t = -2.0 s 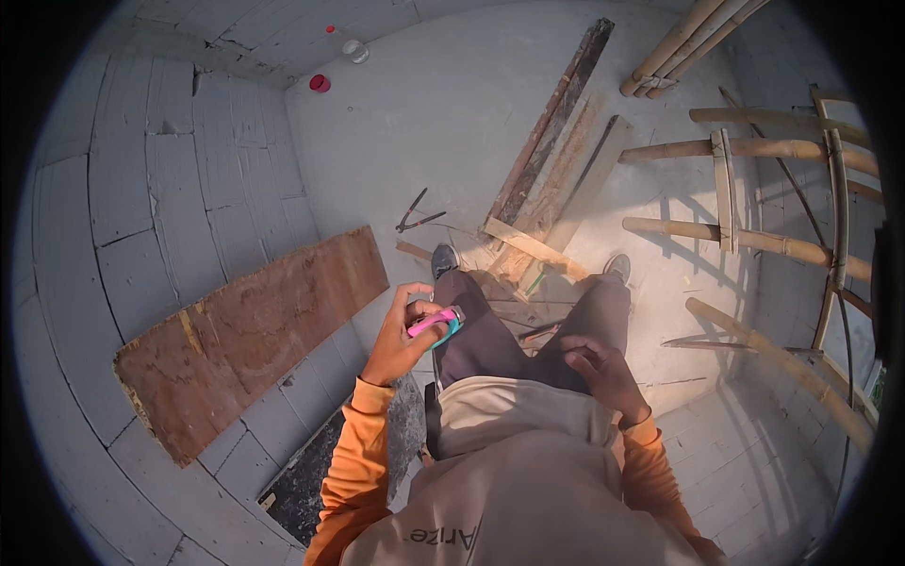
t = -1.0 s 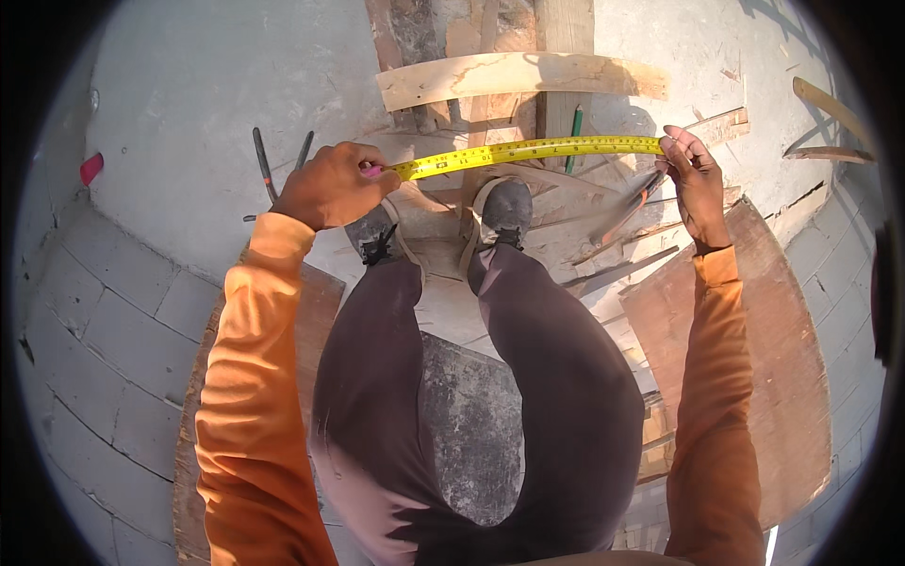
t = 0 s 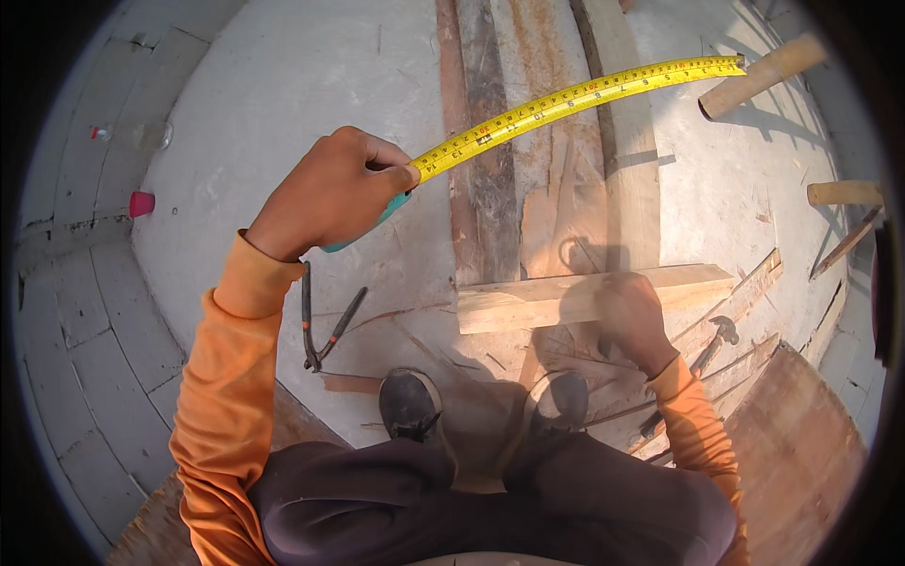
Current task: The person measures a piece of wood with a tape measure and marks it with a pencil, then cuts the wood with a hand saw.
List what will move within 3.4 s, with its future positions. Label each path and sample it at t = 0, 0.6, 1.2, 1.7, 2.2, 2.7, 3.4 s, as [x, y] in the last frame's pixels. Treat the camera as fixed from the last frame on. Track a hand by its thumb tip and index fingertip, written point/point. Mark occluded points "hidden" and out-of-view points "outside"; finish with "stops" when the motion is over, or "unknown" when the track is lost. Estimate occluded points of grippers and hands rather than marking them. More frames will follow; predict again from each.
teal and pink tape measure: [371, 215] [395, 250] [476, 254] [459, 264] [403, 266] [409, 256] [396, 257]
green carpenter pencil: [638, 336] [638, 336] [638, 336] [638, 336] [638, 336] [644, 308] [612, 317]
short pale wooden plank: [594, 297] [584, 245] [591, 236] stops
left hand: [405, 175]/[397, 189] [429, 230]/[421, 228] [517, 237]/[506, 235] [504, 251]/[500, 243] [447, 250]/[437, 247] [441, 244]/[429, 242] [430, 248]/[426, 245]
right hand: [601, 313]/[599, 289] [582, 246]/[597, 218] [724, 250]/[722, 245] [711, 238]/[711, 234] [719, 248]/[726, 243] [639, 314]/[650, 310] [624, 304]/[617, 299]

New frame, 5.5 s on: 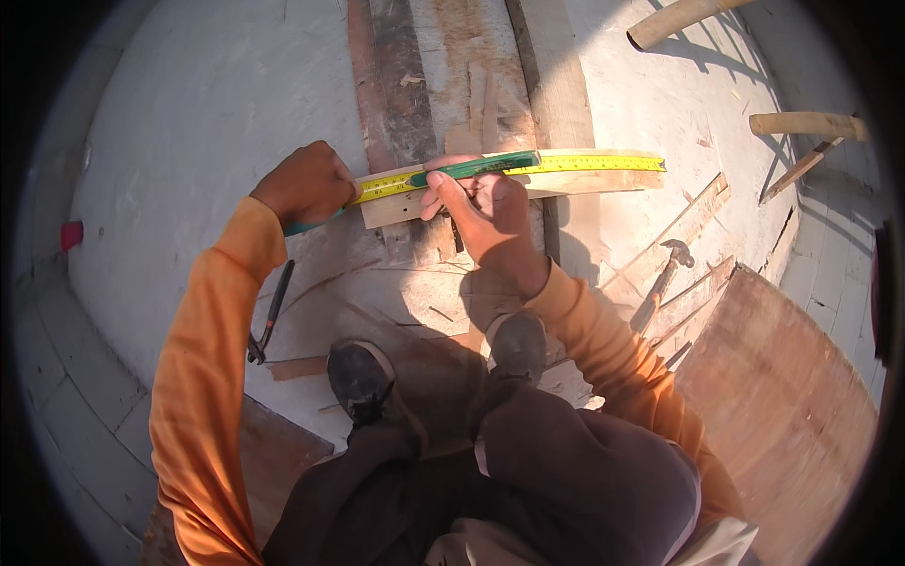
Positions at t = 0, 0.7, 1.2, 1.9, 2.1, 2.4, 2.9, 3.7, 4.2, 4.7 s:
teal and pink tape measure: [314, 215] [322, 218] [326, 215] [330, 211] stops
green carpenter pencil: [475, 167] [454, 135] [410, 130] [403, 132] stops
right hand: [433, 180]/[426, 174] [421, 153]/[414, 145] [389, 163]/[385, 155] [380, 174]/[380, 162] stops

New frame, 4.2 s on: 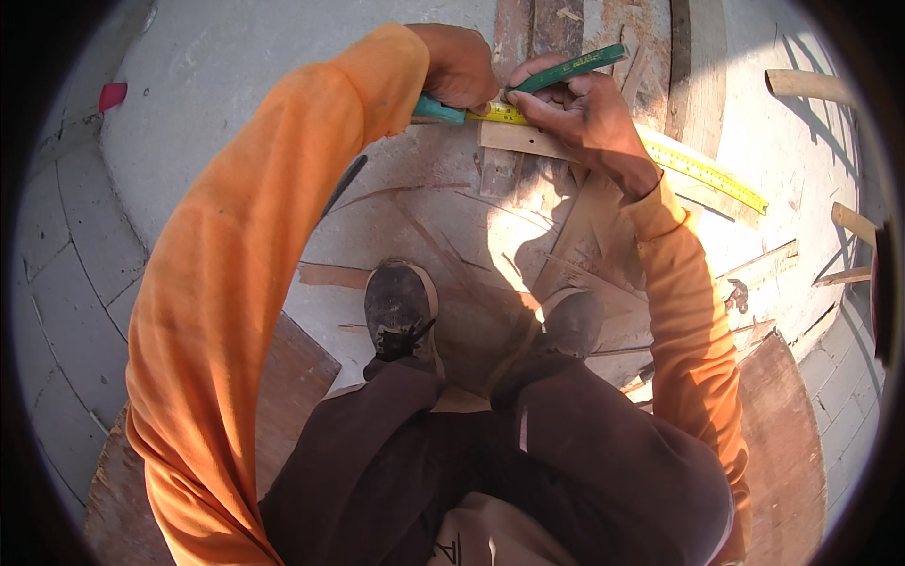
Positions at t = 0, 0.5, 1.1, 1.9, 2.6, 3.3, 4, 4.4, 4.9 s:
teal and pink tape measure: [440, 109] [437, 108] [375, 152] [388, 150] [407, 152] [436, 140] stops
green carpenter pencil: [568, 69] [568, 68] [567, 133] [562, 130] [573, 127] [571, 119] stops
left hand: [477, 108]/[455, 102] [476, 108]/[455, 96] [466, 138]/[460, 137] [460, 135]/[447, 132] [465, 144]/[450, 139] [483, 150]/[450, 128] [485, 150]/[456, 131] [476, 149]/[457, 134] [477, 150]/[457, 135]
right hand: [516, 97]/[516, 84] [515, 95]/[515, 82] [524, 144]/[527, 126] [518, 148]/[519, 127] stops

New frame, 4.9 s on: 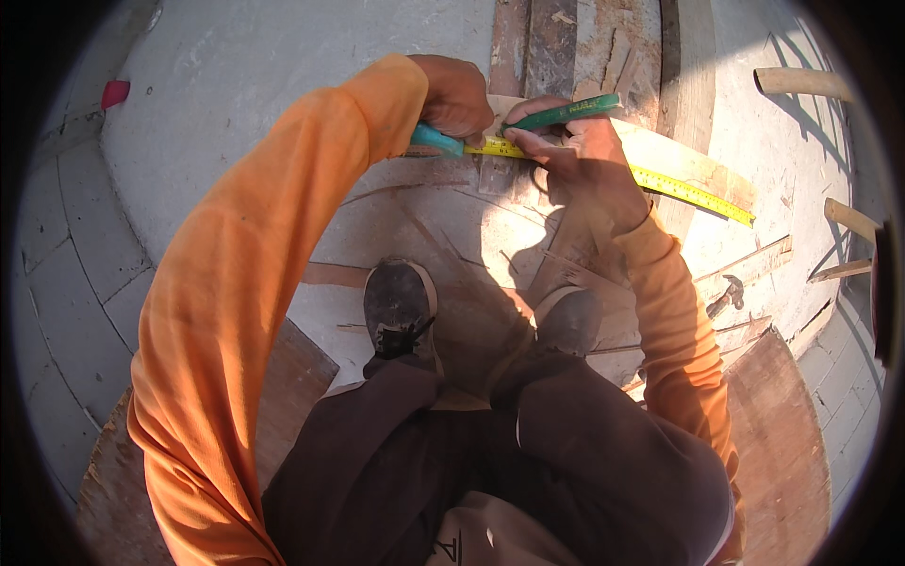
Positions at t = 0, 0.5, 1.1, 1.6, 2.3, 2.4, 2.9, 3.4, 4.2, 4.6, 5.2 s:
teal and pink tape measure: [438, 139] [435, 137] [443, 144] [400, 270] [399, 250] [430, 267] [566, 313] [647, 343] stops
green carpenter pencil: [563, 115] [562, 113] [579, 134] [725, 339] hidden hidden hidden hidden hidden hidden hidden
short pale wooden plank: [631, 150] [631, 150] [631, 150] [631, 150] [631, 150] [631, 150] [631, 150] [629, 152] [609, 53] [597, 47] [598, 37]
hand saw with wooden handle: hidden hidden hidden [682, 422] [682, 422] [682, 422] [639, 407] [637, 414] [796, 288] [794, 236] [799, 216]
left hand: [476, 147]/[456, 133] [478, 149]/[450, 126] [469, 153]/[447, 128] [454, 259]/[446, 259] [432, 250]/[450, 247] [469, 265]/[488, 252] [663, 350]/[675, 314] [629, 111]/[580, 156] [613, 74]/[649, 35] [577, 61]/[623, 32] [576, 49]/[626, 21]
right hand: [516, 139]/[517, 128] [512, 139]/[514, 126] [527, 144]/[528, 127] [740, 333]/[738, 314] [609, 357]/[625, 342] [612, 363]/[626, 348] [577, 405]/[589, 419] [601, 406]/[611, 415] [685, 358]/[709, 352] [676, 300]/[700, 287] [686, 257]/[703, 243]

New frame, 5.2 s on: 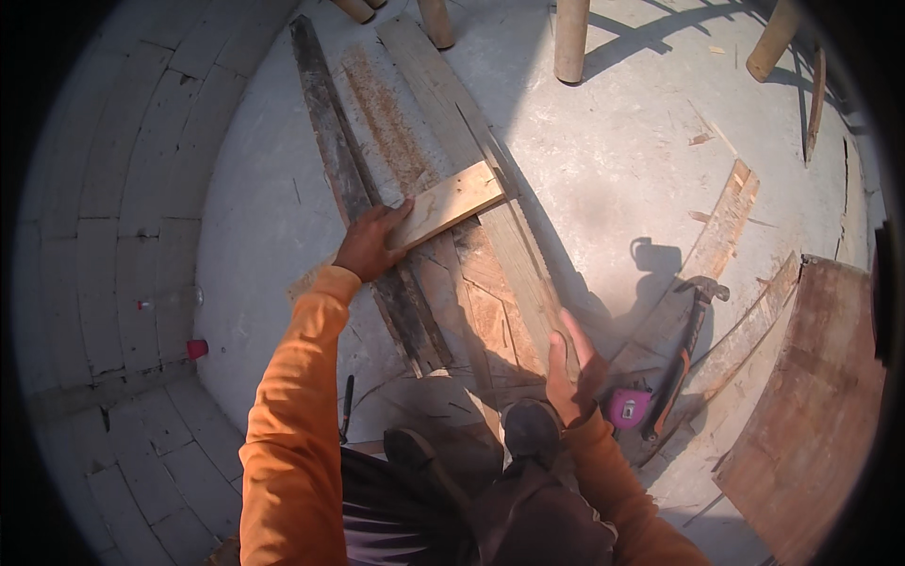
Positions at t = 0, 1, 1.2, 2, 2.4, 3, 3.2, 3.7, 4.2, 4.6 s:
short pale wooden plank: [406, 228] [442, 218] [446, 227] stops
hand saw with wooden handle: [530, 248] [606, 271] [613, 280] [601, 290] [602, 287] [595, 280] [599, 282] [598, 279] [593, 265] [587, 264]
left hand: [401, 249]/[412, 196] [537, 214]/[535, 170] [533, 232]/[541, 192] [529, 225]/[542, 183] stops
right hand: [556, 337]/[566, 312] [599, 352]/[615, 330] [599, 360]/[614, 342] [593, 365]/[606, 345] [592, 370]/[604, 350] [599, 366]/[602, 363] [599, 373]/[603, 365] [598, 371]/[608, 352] [603, 362]/[615, 339] [598, 360]/[610, 338]

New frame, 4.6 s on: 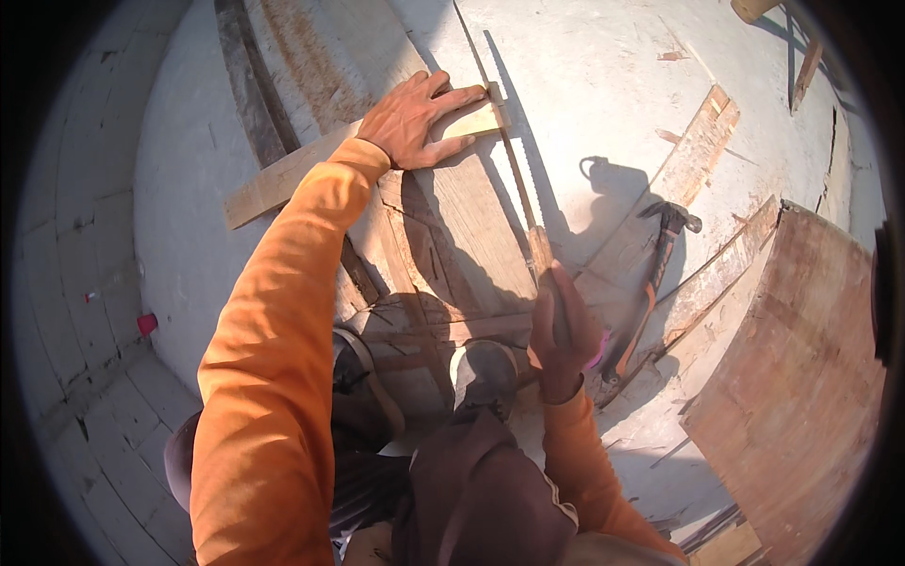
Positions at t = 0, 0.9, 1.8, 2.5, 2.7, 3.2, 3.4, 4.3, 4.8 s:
short pale wooden plank: [356, 154] [361, 151] [388, 162] [398, 154] [387, 143] [354, 157] [348, 159] stops
hand saw with wooden handle: [519, 177] [542, 177] [548, 139] [558, 143] [562, 148] [542, 171] [558, 201] [515, 180] [513, 177]
left hand: [461, 139]/[476, 89] [484, 131]/[496, 84] [495, 103]/[505, 75] [504, 103]/[508, 80] [508, 103]/[518, 81] [482, 134]/[486, 90] [465, 136]/[468, 91] [455, 125]/[444, 79] [455, 127]/[447, 75]
right hand: [546, 296]/[560, 270] [566, 275]/[578, 250] [597, 248]/[612, 225] [598, 245]/[614, 223] [606, 250]/[621, 229] [583, 279]/[594, 255] [581, 302]/[597, 275] [543, 280]/[554, 251] [543, 276]/[557, 247]

